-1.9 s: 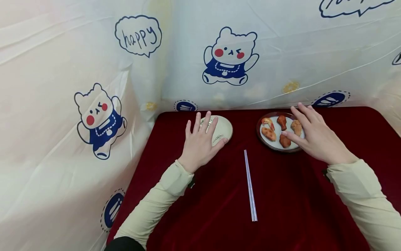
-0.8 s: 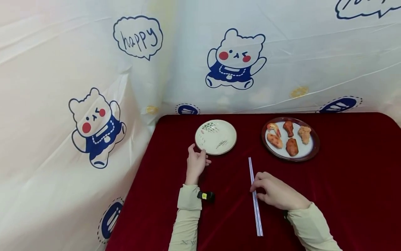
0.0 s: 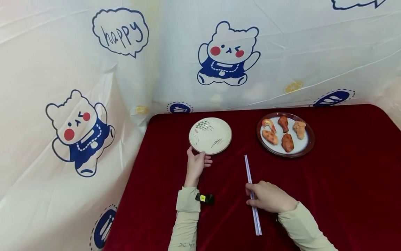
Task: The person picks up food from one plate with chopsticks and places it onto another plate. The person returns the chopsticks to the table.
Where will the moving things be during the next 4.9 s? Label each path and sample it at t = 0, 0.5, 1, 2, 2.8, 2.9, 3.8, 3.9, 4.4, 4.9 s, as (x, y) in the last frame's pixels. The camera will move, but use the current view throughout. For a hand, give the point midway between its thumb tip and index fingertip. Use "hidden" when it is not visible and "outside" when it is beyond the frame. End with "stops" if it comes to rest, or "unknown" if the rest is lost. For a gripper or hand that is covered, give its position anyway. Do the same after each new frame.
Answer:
pair of lavender chopsticks: (252, 195) (251, 195) (250, 192) (253, 192) (251, 193) (251, 194) (265, 180) (270, 177) (280, 174) (277, 173)
right hand: (243, 201) (244, 200) (242, 197) (244, 202) (243, 205) (242, 204) (255, 183) (258, 180) (268, 175) (265, 175)

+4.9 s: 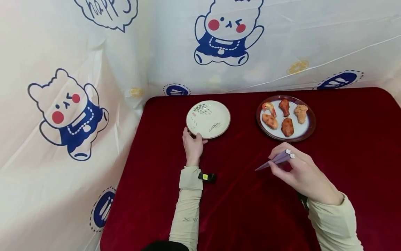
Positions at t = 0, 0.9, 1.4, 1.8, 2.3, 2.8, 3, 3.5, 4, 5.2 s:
pair of lavender chopsticks: (275, 161) (279, 160) (282, 162) (290, 162) (335, 147) (337, 139) (336, 138) (339, 137) (338, 137) (312, 141)
right hand: (263, 162) (267, 161) (270, 161) (275, 159) (319, 139) (327, 131) (329, 129) (336, 127) (335, 127) (299, 138)

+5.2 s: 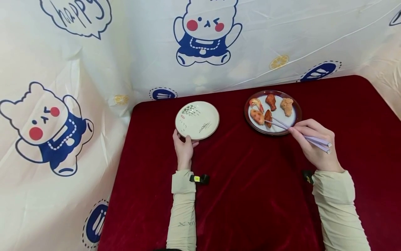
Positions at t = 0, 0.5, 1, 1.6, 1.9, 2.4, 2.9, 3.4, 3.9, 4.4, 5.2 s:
pair of lavender chopsticks: (297, 133) (298, 131) (297, 132) (311, 128) (305, 128) (300, 132) (306, 130) (313, 129) (315, 128) (316, 127) (305, 125)
dark brown chicken wing: (268, 119) (269, 119) (269, 123) (268, 123) (268, 122) (273, 124) (275, 124) (274, 123) (274, 122) (272, 119) (262, 117)
right hand: (285, 131) (287, 128) (286, 127) (309, 118) (298, 119) (288, 129) (299, 122) (309, 119) (313, 118) (314, 118) (303, 115)

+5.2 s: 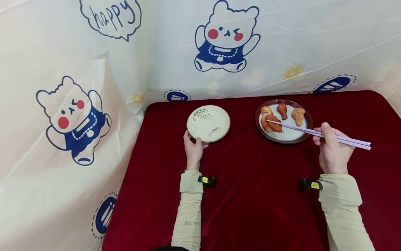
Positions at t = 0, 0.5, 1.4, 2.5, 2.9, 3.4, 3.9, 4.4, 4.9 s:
pair of lavender chopsticks: (318, 133) (292, 124) (254, 126) (244, 132) (238, 133) (232, 136) (231, 136) (242, 134) (299, 123)
dark brown chicken wing: (274, 123) (250, 115) (220, 122) (201, 131) stops
right hand: (316, 124) (292, 114) (253, 118) (239, 124) (228, 129) (221, 134) (221, 134) (235, 128) (293, 114)

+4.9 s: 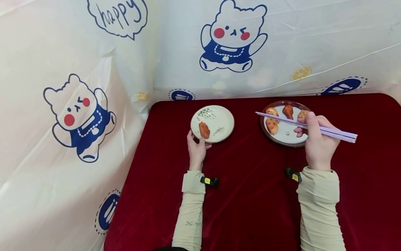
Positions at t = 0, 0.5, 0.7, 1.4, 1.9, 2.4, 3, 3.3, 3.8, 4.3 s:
pair of lavender chopsticks: (306, 125) (320, 128) (320, 128) (319, 130) (317, 130) (307, 129) (298, 130) (292, 135) stops
right hand: (300, 116) (318, 116) (317, 117) (318, 119) (318, 120) (304, 119) (288, 125) (279, 132) stops

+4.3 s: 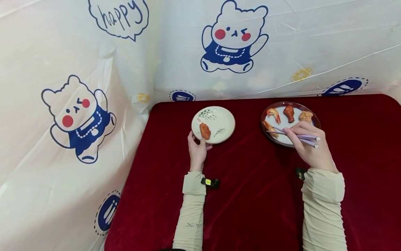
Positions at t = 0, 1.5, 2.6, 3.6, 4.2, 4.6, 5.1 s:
pair of lavender chopsticks: (294, 136) (300, 128) (305, 129) (309, 128) (304, 126) (287, 126) (266, 129)
light golden chicken wing: (271, 130) (272, 121) (272, 122) (273, 119) (266, 116) (252, 118) (233, 124)
right hand: (280, 134) (291, 121) (300, 120) (305, 119) (301, 117) (285, 118) (262, 122)

